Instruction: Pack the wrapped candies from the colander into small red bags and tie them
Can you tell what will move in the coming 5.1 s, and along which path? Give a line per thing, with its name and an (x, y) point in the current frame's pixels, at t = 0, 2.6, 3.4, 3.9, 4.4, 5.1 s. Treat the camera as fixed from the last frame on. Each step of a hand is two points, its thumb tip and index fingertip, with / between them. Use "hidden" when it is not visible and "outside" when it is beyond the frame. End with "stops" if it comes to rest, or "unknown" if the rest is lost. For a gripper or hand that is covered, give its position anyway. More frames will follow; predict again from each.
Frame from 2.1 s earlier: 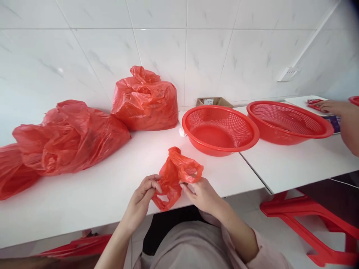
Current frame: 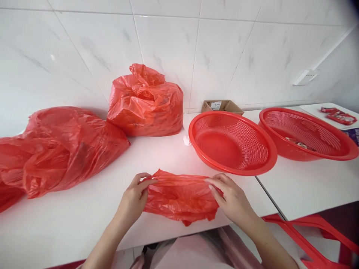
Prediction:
small red plastic bag: (181, 197) (211, 219) (212, 215) (212, 212) (194, 188) (196, 187)
red plastic colander: (306, 134) (213, 157) (230, 154) (245, 142) stops
left hand: (147, 190)/(157, 186) (188, 178)/(190, 177) (182, 181)/(184, 180) (183, 173)/(184, 175) (169, 163)/(161, 167) (180, 178)/(180, 178)
right hand: (215, 186)/(205, 182) (270, 190)/(264, 188) (256, 192)/(246, 185) (254, 176)/(252, 164) unknown

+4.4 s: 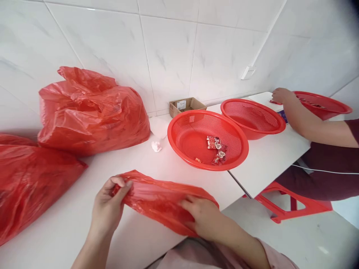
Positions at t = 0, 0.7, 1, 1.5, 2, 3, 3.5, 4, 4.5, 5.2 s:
small red plastic bag: (165, 202) (170, 197) (169, 195) (177, 196) (181, 197) (176, 197) (181, 194) (180, 194) (180, 194) (178, 197)
small red and gold candy: (198, 160) (198, 160) (198, 160) (198, 160) (194, 165) (184, 177) (179, 190) stops
red and white patterned candy: (211, 143) (211, 143) (211, 143) (211, 143) (211, 143) (211, 143) (212, 142) (212, 139) (196, 150) (176, 183)
left hand: (132, 182)/(123, 190) (150, 193)/(152, 193) (135, 192)/(149, 186) (137, 197)/(149, 192) (150, 193)/(156, 191) (152, 191)/(159, 183) (152, 191)/(159, 182) stops

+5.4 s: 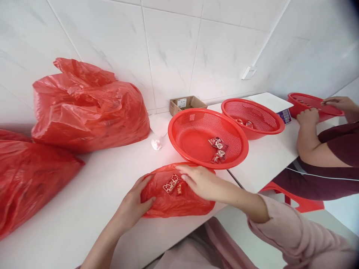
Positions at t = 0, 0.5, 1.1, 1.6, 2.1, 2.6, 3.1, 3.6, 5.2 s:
dark red candy with white emblem: (220, 145) (219, 144) (194, 151) (182, 177) (173, 197) stops
red candy with white print: (214, 141) (214, 141) (214, 141) (214, 141) (212, 140) (200, 139) (161, 200) stops
red wrapped candy: (219, 156) (219, 156) (219, 156) (219, 156) (219, 156) (219, 156) (217, 157) (215, 157) (178, 183)
right hand: (184, 174)/(175, 167) (212, 142)/(214, 140) (197, 150)/(191, 152) (186, 171)/(178, 171) (213, 144)/(211, 140) (200, 144)/(200, 139) (195, 150)/(189, 147) (218, 161)/(215, 156) (183, 185)/(172, 177)

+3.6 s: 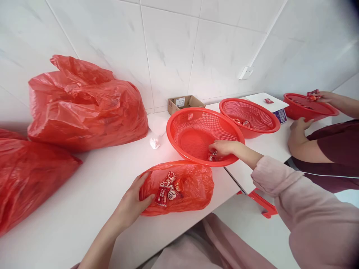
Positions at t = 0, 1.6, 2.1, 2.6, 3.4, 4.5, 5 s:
small red plastic bag: (178, 189) (175, 192) (172, 190) (172, 191) (168, 197) (131, 200) (126, 160)
red wrapped candy: (213, 155) (177, 181) (175, 183) (175, 183) (175, 183) hidden hidden
left hand: (153, 191)/(151, 172) (153, 190)/(150, 171) (135, 189)/(132, 174) (129, 203)/(128, 206) (125, 235)/(129, 236) unknown
right hand: (216, 159)/(213, 155) (182, 182)/(171, 175) unknown

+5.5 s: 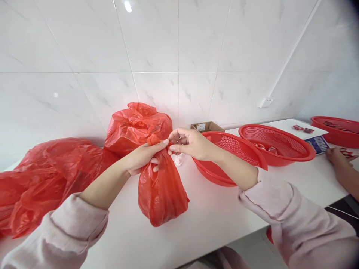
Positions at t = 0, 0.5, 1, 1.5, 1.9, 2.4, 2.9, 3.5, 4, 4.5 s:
small red plastic bag: (162, 188) (166, 169) (160, 197) (164, 189) (179, 186) (191, 203) (188, 202) (177, 213) (179, 232) (179, 205)
left hand: (170, 140)/(172, 155) (169, 159)/(172, 160) (153, 164)/(168, 155) (145, 173)/(157, 162) (141, 181)/(149, 194) (179, 178)/(179, 174) unknown
right hand: (171, 148)/(170, 144) (174, 141)/(167, 139) (182, 160)/(179, 170) (180, 159)/(189, 170) (202, 151)/(208, 163) (169, 157)/(175, 167) (183, 144)/(185, 159) (178, 142)/(183, 158) (179, 148)/(182, 162) (171, 144)/(171, 154)

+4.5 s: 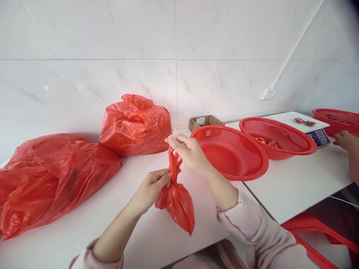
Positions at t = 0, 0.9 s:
small red plastic bag: (177, 203) (168, 177)
left hand: (174, 174)/(167, 186) (169, 176)/(167, 176)
right hand: (169, 139)/(168, 150) (173, 175)/(174, 175)

